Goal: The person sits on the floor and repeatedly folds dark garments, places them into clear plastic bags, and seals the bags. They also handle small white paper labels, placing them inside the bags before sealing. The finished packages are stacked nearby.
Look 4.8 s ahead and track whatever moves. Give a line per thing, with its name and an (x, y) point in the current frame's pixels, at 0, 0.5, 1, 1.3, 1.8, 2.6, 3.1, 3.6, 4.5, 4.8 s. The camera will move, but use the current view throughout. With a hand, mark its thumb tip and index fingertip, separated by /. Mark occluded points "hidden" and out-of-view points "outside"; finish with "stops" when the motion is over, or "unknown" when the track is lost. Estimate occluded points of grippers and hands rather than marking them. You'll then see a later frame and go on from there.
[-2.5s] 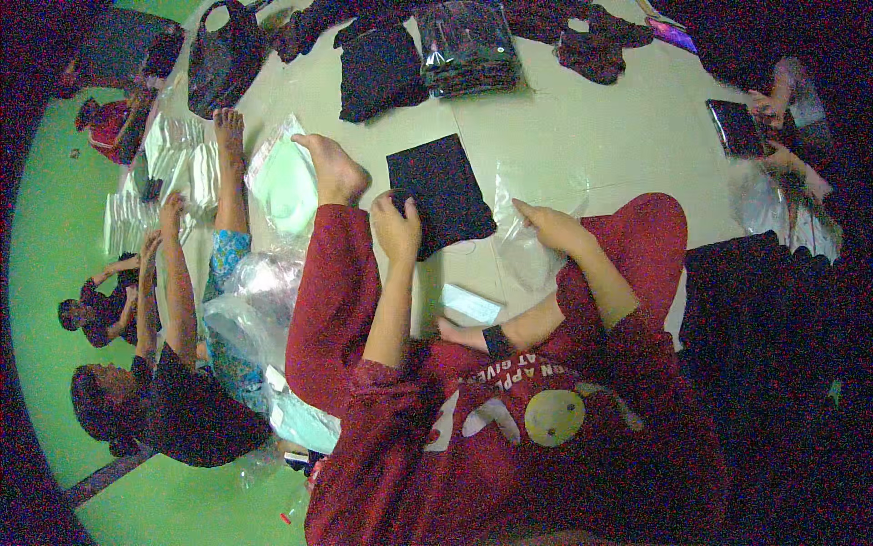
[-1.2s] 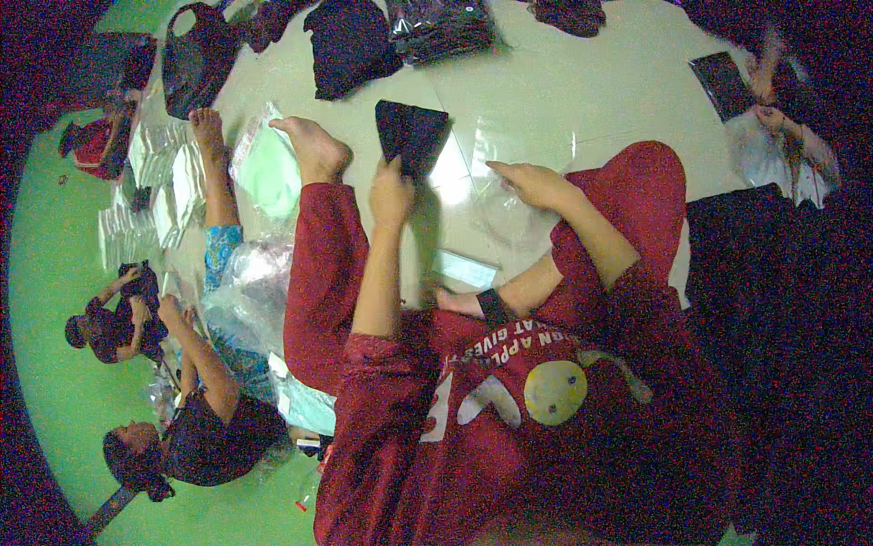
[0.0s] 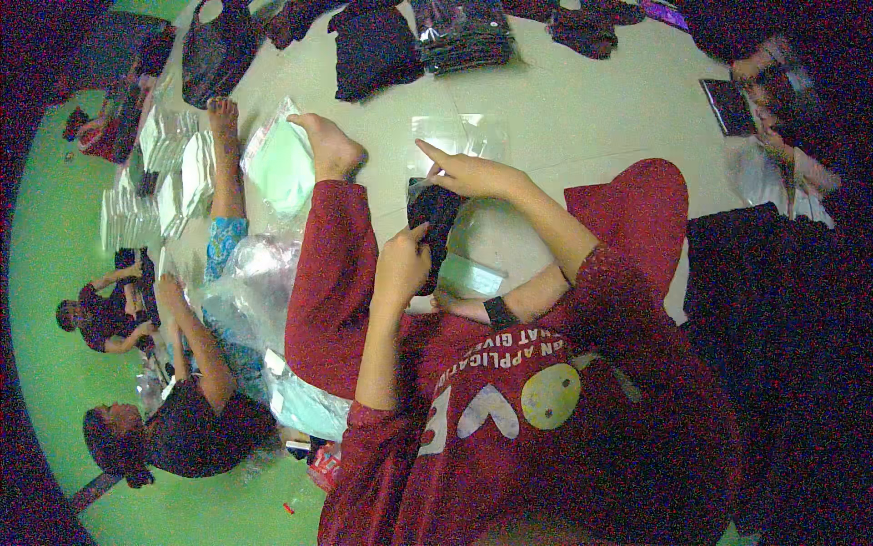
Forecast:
folded black garment: (432, 222) (432, 193) (450, 181) (449, 179) (449, 169) (450, 136) (446, 156) (454, 144) (457, 148) (455, 155)
clear plastic bag: (461, 153) (417, 148) (438, 148) (437, 144) (438, 138) (450, 130) (443, 139) (452, 128) (455, 135) (452, 142)
left hand: (421, 245)/(424, 224) (431, 218)/(428, 203) (460, 216)/(452, 198) (460, 213)/(450, 194) (467, 209)/(455, 190) (460, 167)/(446, 155) (478, 185)/(458, 164) (492, 196)/(480, 167) (422, 176)/(421, 188) (425, 204)/(430, 210)
right hand: (430, 182)/(420, 140) (479, 147)/(500, 96) (485, 194)/(489, 184) (485, 190)/(484, 189) (488, 193)/(485, 187) (501, 184)/(498, 183) (502, 189)/(499, 187) (509, 190)/(503, 187) stops

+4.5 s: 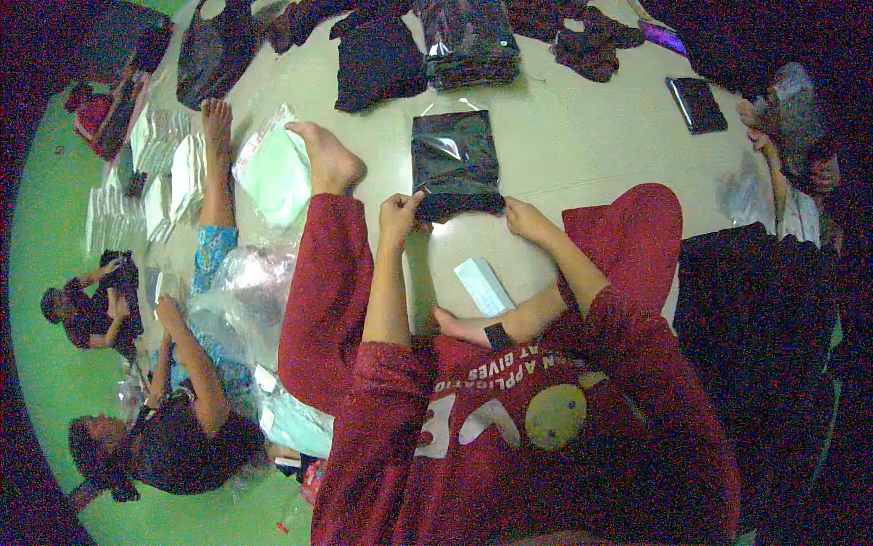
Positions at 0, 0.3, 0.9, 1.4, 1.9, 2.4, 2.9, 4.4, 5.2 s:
folded black garment: (456, 165) (453, 172) (455, 174) (465, 231) (430, 139) (449, 158) (441, 148) (435, 151) (445, 156)
clear plastic bag: (454, 152) (450, 158) (452, 161) (462, 224) (432, 149) (454, 170) (443, 153) (437, 157) (448, 162)
left hand: (420, 192)/(418, 205) (422, 221)/(425, 227) (417, 226)/(416, 232) (343, 210)/(358, 214) (388, 222)/(395, 225) (488, 146)/(463, 115) (488, 178)/(466, 149) (499, 202)/(495, 201) (404, 229)/(402, 210)
right hand: (506, 214)/(501, 209) (505, 208)/(501, 205) (500, 216)/(499, 211) (531, 159)/(515, 175) (498, 180)/(490, 175) (514, 213)/(512, 219) (513, 222)/(504, 220) (471, 189)/(474, 136) (506, 145)/(501, 109)

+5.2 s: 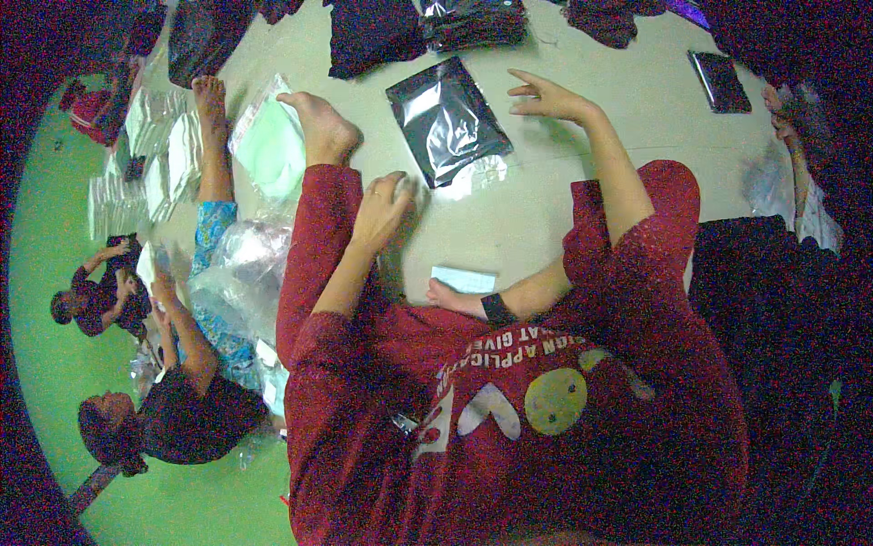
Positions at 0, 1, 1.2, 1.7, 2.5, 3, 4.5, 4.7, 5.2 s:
folded black garment: (447, 121) (450, 243) (471, 250) (461, 243) (453, 152) (436, 127) (446, 119) (445, 154) (441, 140)
clear plastic bag: (450, 128) (451, 244) (472, 252) (463, 244) (454, 147) (436, 127) (446, 119) (445, 151) (441, 140)
left hand: (404, 199)/(402, 179) (318, 204)/(321, 198) (293, 268)/(292, 261) (299, 247)/(291, 244) (331, 123)/(328, 123) (414, 179)/(407, 177) (417, 170)/(423, 145) (388, 120)/(395, 100) (484, 169)/(451, 136)
right hand: (513, 112)/(508, 73) (583, 181)/(562, 114) (576, 200)/(551, 151) (543, 159)/(526, 132) (500, 85)/(499, 87) (501, 151)/(504, 152) (557, 149)/(548, 119) (558, 145)/(551, 117) (536, 157)/(528, 132)

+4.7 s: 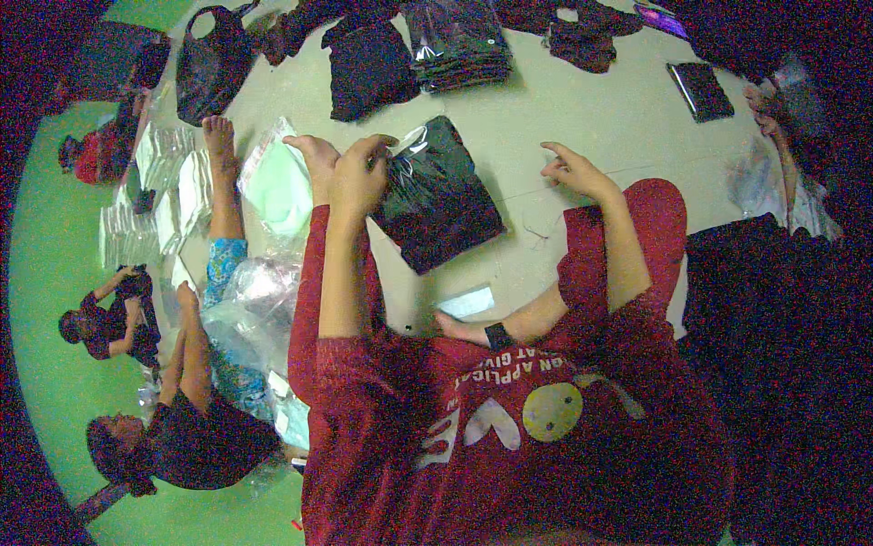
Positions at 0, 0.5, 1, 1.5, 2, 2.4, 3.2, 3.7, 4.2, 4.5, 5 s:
folded black garment: (436, 195) (433, 176) (432, 228) stops
clear plastic bag: (436, 192) (433, 176) (432, 228) stops
pale blue sheet of size stickers: (465, 302) (465, 302) (465, 302) (478, 283) (445, 266) (443, 262) (464, 231) (459, 228) (463, 226) (467, 223) (509, 189)
left hand: (388, 162)/(393, 143) (480, 203)/(448, 174) (466, 221)/(440, 193) (450, 275)/(453, 263) (439, 255)/(430, 251) (436, 247)/(428, 246) (470, 273)/(461, 255) (465, 266)/(454, 249) (467, 264)/(460, 249) (461, 252)/(460, 246) (397, 177)/(392, 176)
right hand: (548, 175)/(540, 148) (528, 188)/(519, 164) (541, 182)/(531, 159) (560, 213)/(545, 179) (490, 252)/(469, 202) (470, 275)/(454, 250) (487, 242)/(474, 235) (485, 241)/(474, 233) (490, 236)/(477, 224) (489, 239)/(476, 227) (521, 205)/(515, 195)

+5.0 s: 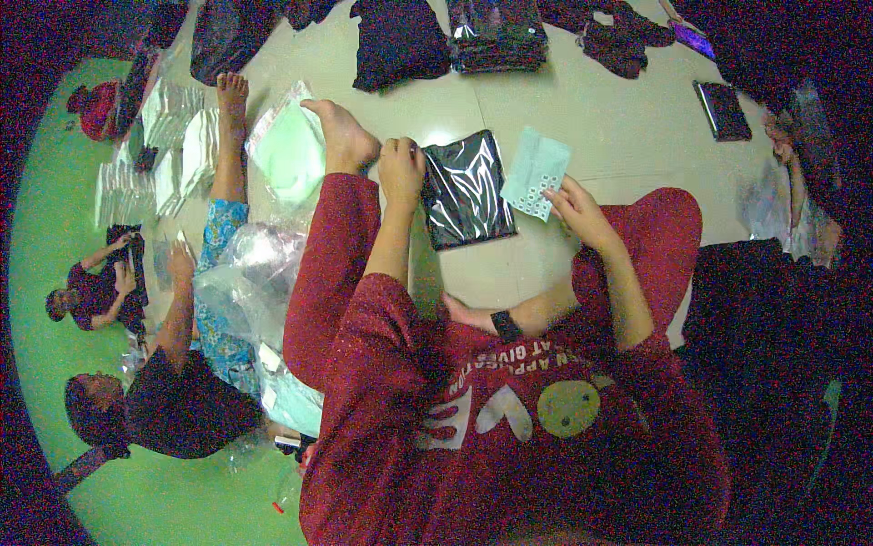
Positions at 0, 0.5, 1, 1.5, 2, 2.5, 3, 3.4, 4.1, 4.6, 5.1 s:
folded black garment: (465, 190) (465, 190) (468, 205) (458, 179) outside (491, 4) stops
clear plastic bag: (465, 190) (465, 190) (468, 205) (458, 179) outside (491, 4) stops
pale blue sheet of size stickers: (536, 173) (531, 187) (553, 170) (564, 149) (518, 172) (507, 189) (518, 192) (456, 258) (449, 265) stops
clear plastic bag: hidden hidden hidden hidden hidden hidden hidden hidden (292, 143) (351, 144) (517, 224)
left hand: (416, 151)/(410, 150) (456, 163)/(436, 138) (455, 169)/(435, 157) (451, 232)/(459, 206) outside (479, 47)/(499, 29) (498, 176)/(508, 162) (431, 238)/(425, 220) (321, 173)/(316, 179) (360, 155)/(355, 158) (508, 215)/(503, 207)
right hand: (544, 192)/(538, 181) (541, 202)/(546, 192) (552, 187)/(556, 175) (559, 171)/(557, 160) (522, 199)/(525, 191) (510, 216)/(512, 205) (518, 214)/(516, 201) (527, 219)/(524, 212) (542, 223)/(536, 214) (552, 204)/(543, 188) (523, 222)/(520, 186)

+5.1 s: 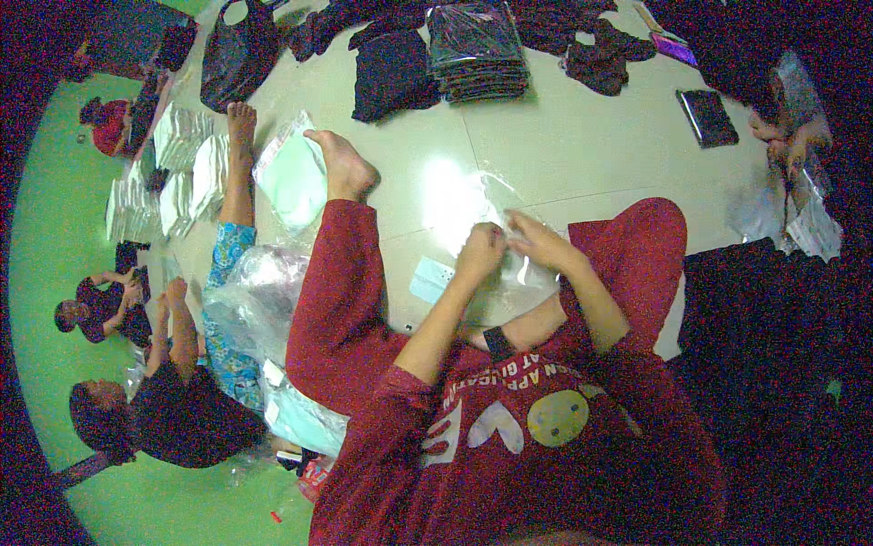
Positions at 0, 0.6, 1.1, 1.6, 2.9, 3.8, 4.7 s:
clear plastic bag: (507, 246) (495, 269) (483, 236) (513, 255) (515, 227) (515, 235) (515, 234)
left hand: (499, 238)/(494, 230) (452, 213)/(447, 216) (446, 214)/(441, 222) (501, 242)/(490, 249) (498, 238)/(500, 231) (360, 94)/(355, 102) (375, 79)/(364, 83)
right hand: (512, 244)/(509, 210) (515, 253)/(504, 226) (532, 220)/(525, 194) (518, 228)/(505, 199) (523, 246)/(506, 209) (524, 254)/(500, 236) (527, 257)/(501, 236)

